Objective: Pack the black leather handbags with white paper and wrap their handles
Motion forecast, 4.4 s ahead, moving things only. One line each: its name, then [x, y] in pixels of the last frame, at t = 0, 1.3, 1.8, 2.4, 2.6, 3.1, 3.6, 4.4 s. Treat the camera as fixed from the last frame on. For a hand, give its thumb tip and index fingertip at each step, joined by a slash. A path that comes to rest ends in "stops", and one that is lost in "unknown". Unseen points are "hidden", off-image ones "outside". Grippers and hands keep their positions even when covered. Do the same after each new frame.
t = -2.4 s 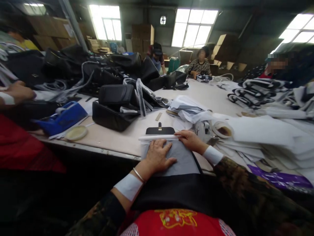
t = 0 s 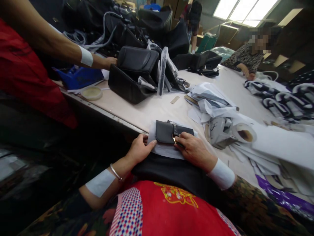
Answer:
black leather handbag with gold clasp: [171, 156] [180, 158] [180, 158] [181, 159] [182, 159] [181, 158] [181, 159] [174, 158]
white tissue paper sheet: [168, 148] [176, 147] [176, 147] [177, 147] [177, 147] [176, 147] [177, 147] [180, 155]
left hand: [155, 141]/[149, 138] [172, 149]/[171, 145] [171, 149]/[172, 143] [172, 149]/[173, 144] [172, 149]/[173, 145] [173, 149]/[175, 145] [171, 149]/[174, 146] [169, 143]/[166, 145]
right hand: [175, 144]/[175, 144] [188, 139]/[187, 142] [187, 140]/[186, 145] [189, 145]/[185, 148] [189, 146]/[185, 146] [187, 151]/[183, 145] [192, 143]/[188, 143] [217, 160]/[209, 153]

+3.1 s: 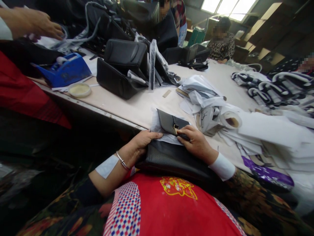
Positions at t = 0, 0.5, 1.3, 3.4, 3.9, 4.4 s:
black leather handbag with gold clasp: [174, 147] [175, 148] [167, 147] [226, 73] stops
white tissue paper sheet: [168, 136] [169, 136] [171, 142] hidden hidden hidden
left hand: [165, 137]/[167, 134] [163, 138]/[166, 135] [161, 133]/[160, 136] [241, 65]/[237, 69] [232, 35]/[224, 45] unknown
right hand: [178, 138]/[175, 134] [183, 130]/[179, 132] [205, 143]/[198, 139] unknown

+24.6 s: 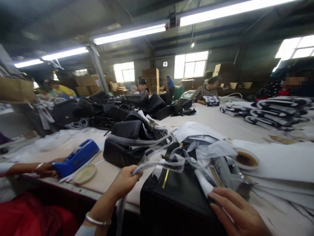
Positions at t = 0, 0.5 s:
black leather handbag with wrapped handles: [179, 190] [189, 198]
left hand: [143, 173]/[139, 181] [156, 195]/[162, 210]

